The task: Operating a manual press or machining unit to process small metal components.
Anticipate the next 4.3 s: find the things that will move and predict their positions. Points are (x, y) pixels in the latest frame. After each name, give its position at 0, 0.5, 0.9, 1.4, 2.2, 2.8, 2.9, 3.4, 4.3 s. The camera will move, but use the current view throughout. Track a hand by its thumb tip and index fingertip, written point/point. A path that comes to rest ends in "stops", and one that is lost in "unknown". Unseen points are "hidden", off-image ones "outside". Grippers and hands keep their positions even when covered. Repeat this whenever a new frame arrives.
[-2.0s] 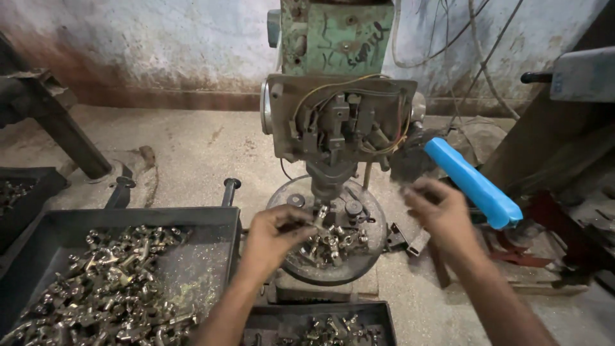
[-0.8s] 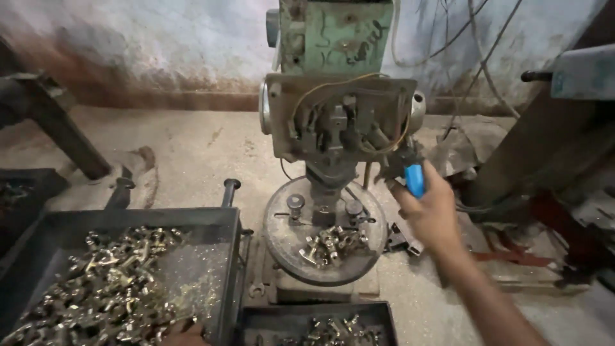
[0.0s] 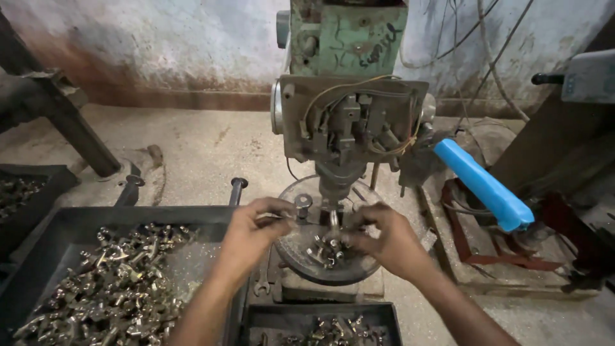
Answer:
blue press lever handle: (483, 185) (483, 185) (426, 182) (421, 178) (482, 182) (482, 182) (482, 182) (482, 182) (416, 182)
small metal component: (286, 217) (323, 204) (332, 205) (332, 205) (333, 206) (332, 208) (331, 208) (345, 234) hidden
small metal component: hidden hidden hidden hidden (296, 213) (305, 222) (307, 224) (326, 213) (326, 205)
left hand: (288, 227)/(290, 210) (323, 212)/(309, 210) (223, 293)/(223, 274) (204, 328)/(209, 306) (293, 226)/(292, 213) (302, 232)/(298, 223) (304, 233)/(299, 225) (321, 228)/(316, 216) (204, 338)/(207, 322)
right hand: (347, 241)/(350, 229) (480, 144)/(468, 146) (408, 181)/(425, 169) (405, 179)/(421, 171) (342, 215)/(345, 209) (339, 215)/(343, 215) (340, 214)/(345, 212) (370, 250)/(370, 240) (401, 182)/(418, 172)

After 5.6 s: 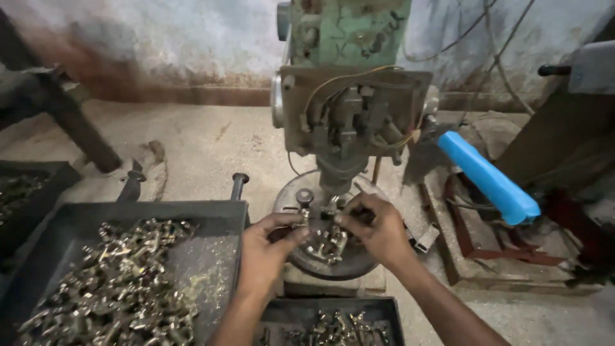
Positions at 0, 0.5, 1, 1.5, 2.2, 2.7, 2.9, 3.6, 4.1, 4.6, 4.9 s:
blue press lever handle: (488, 178) (488, 178) (436, 164) (417, 173) (483, 175) (483, 175) (483, 175) (422, 177) (424, 177) (481, 177) (481, 177)
small metal component: (335, 206) (355, 227) hidden hidden hidden hidden hidden hidden hidden hidden hidden
small metal component: (304, 221) (324, 204) (332, 203) (332, 203) (331, 202) (347, 227) hidden hidden hidden hidden hidden
small metal component: hidden hidden hidden hidden (273, 201) (318, 213) (325, 209) (331, 202) (331, 202) (329, 205) (345, 224)
left hand: (302, 233)/(299, 219) (322, 213)/(315, 209) (216, 294)/(216, 279) (193, 313)/(195, 306) (268, 214)/(269, 196) (309, 231)/(307, 218) (323, 224)/(318, 215) (203, 293)/(202, 281) (186, 289)/(189, 288) (210, 279)/(199, 265) (237, 248)/(230, 235)
right hand: (340, 219)/(348, 212) (373, 243)/(371, 228) (419, 177)/(440, 143) (404, 169)/(424, 160) (340, 216)/(342, 203) (355, 253)/(358, 235) (372, 241)/(369, 227) (401, 175)/(421, 173) (417, 169)/(419, 169) (339, 216)/(339, 203) (355, 237)/(354, 226)

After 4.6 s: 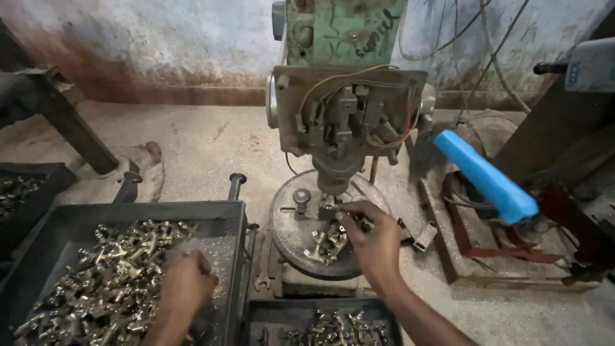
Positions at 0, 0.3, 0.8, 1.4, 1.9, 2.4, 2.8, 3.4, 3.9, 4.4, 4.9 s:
blue press lever handle: (485, 177) (485, 177) (485, 177) (418, 177) (427, 199) (482, 177) (482, 177) (482, 177) (431, 178) (454, 194) (426, 186)
small metal component: (332, 206) (347, 224) hidden hidden hidden hidden hidden hidden hidden hidden hidden
small metal component: hidden (238, 230) (326, 202) (328, 204) (328, 204) (331, 207) (348, 228) hidden hidden hidden hidden
small metal component: hidden hidden hidden hidden hidden hidden (209, 260) (327, 204) stops
left hand: (213, 279)/(202, 265) (240, 248)/(233, 235) (329, 210)/(318, 205) (193, 310)/(187, 303) (193, 335)/(192, 323) (212, 295)/(214, 288) (216, 271)/(215, 260) (320, 211)/(311, 206) (213, 263)/(206, 257) (277, 229)/(265, 223) (294, 217)/(285, 215)
right hand: (342, 217)/(341, 204) (357, 238)/(357, 227) (501, 143)/(497, 136) (404, 175)/(422, 172) (405, 175)/(411, 177) (341, 216)/(346, 206) (366, 242)/(367, 228) (450, 184)/(450, 174) (412, 179)/(431, 175) (433, 169)/(426, 158) (407, 185)/(417, 180)

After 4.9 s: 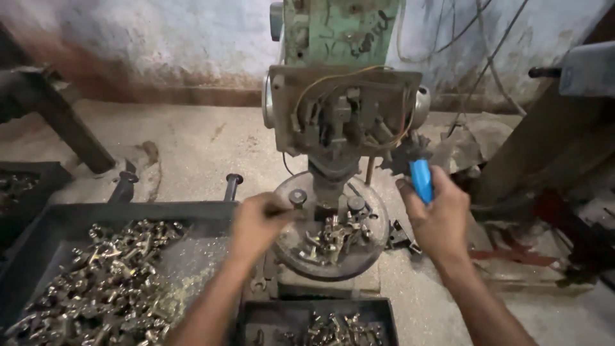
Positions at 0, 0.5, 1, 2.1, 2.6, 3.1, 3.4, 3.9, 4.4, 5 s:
blue press lever handle: (421, 181) (411, 176) (484, 174) (484, 174) (484, 174) (484, 174) (484, 174) (484, 174) (421, 179) (446, 200)
small metal component: hidden hidden hidden (249, 212) (325, 212) (317, 215) (328, 207) (327, 199) (326, 205) (326, 205)
left hand: (290, 213)/(281, 211) (187, 294)/(187, 291) (178, 283)/(174, 283) (254, 220)/(256, 207) (324, 219)/(320, 211) (321, 226)/(314, 204) (330, 223)/(320, 212) (325, 206)/(314, 213) (218, 253)/(212, 248) (182, 300)/(178, 293)
right hand: (403, 181)/(413, 176) (392, 184)/(391, 182) (340, 214)/(340, 204) (395, 200)/(399, 196) (434, 186)/(434, 184) (351, 230)/(346, 210) (378, 210)/(376, 197) (519, 116)/(521, 89) (408, 184)/(422, 171) (432, 172)/(412, 181)

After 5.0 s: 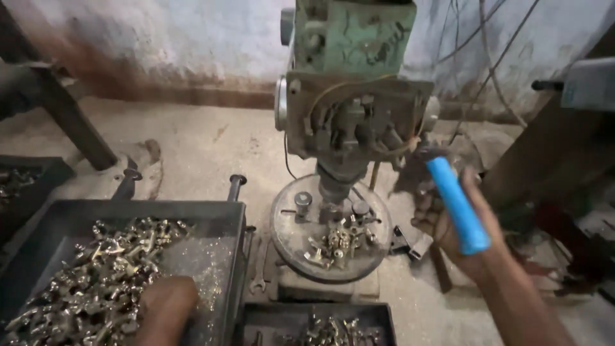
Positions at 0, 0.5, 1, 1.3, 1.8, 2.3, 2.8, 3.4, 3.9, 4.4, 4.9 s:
blue press lever handle: (457, 205) (495, 179) (495, 179) (495, 179) (495, 179) (432, 178) (437, 187) (493, 178) stops
small metal component: (332, 208) (339, 205) (326, 228) (326, 228) (326, 228) (326, 228) (326, 228) (326, 228) hidden hidden hidden
small metal component: hidden hidden hidden (243, 213) (334, 203) (340, 201) (340, 201) (338, 204) (340, 202) (360, 235) hidden
small metal component: hidden hidden hidden hidden hidden hidden hidden hidden (208, 239) (290, 215) (334, 201)
left hand: (187, 298)/(183, 290) (196, 314)/(192, 305) (210, 275)/(200, 265) (250, 224)/(250, 211) (335, 209)/(320, 206) (198, 255)/(194, 253) (198, 328)/(188, 319) (211, 290)/(210, 285) (216, 245)/(210, 236) (279, 224)/(278, 214) (331, 205)/(318, 203)
right hand: (443, 177)/(421, 185) (346, 217)/(349, 208) (366, 243)/(367, 228) (401, 210)/(398, 205) (541, 150)/(534, 148) (417, 176)/(435, 172) (430, 170)/(426, 177) (344, 215)/(350, 210) (342, 217)/(348, 205) (364, 234)/(367, 225) (541, 122)/(529, 124)

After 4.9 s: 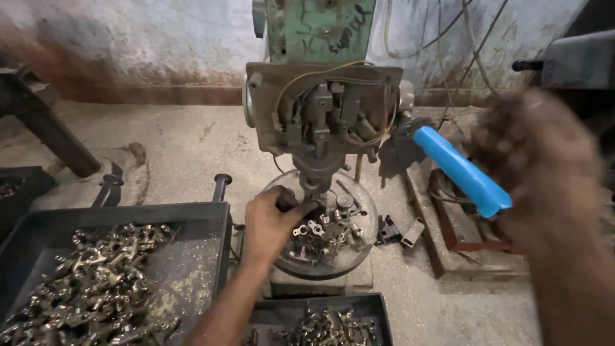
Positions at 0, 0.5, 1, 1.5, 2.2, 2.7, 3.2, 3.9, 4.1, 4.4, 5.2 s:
blue press lever handle: (462, 172) (401, 173) (417, 195) (467, 171) (467, 171) (437, 160) (399, 174) (468, 175) (468, 175) (468, 175) (420, 165)
small metal component: hidden hidden hidden (180, 257) (298, 213) (316, 205) (316, 205) (316, 205) (316, 205) (332, 226) hidden
small metal component: hidden hidden hidden hidden hidden hidden hidden hidden (188, 252) (240, 213) (318, 205)
left hand: (309, 205)/(296, 204) (168, 268)/(161, 267) (161, 283)/(159, 282) (193, 268)/(178, 261) (284, 227)/(284, 212) (294, 207)/(285, 205) (179, 284)/(177, 280) (192, 282)/(184, 284) (198, 264)/(189, 252) (240, 231)/(239, 216) (270, 212)/(265, 207)
right hand: (502, 113)/(493, 115) (385, 170)/(402, 163) (417, 162)/(401, 173) (327, 213)/(331, 207) (401, 189)/(398, 183) (427, 162)/(443, 124) (385, 170)/(406, 156) (341, 211)/(338, 202) (323, 217)/(328, 210) (330, 247)/(335, 232) (402, 171)/(421, 155)

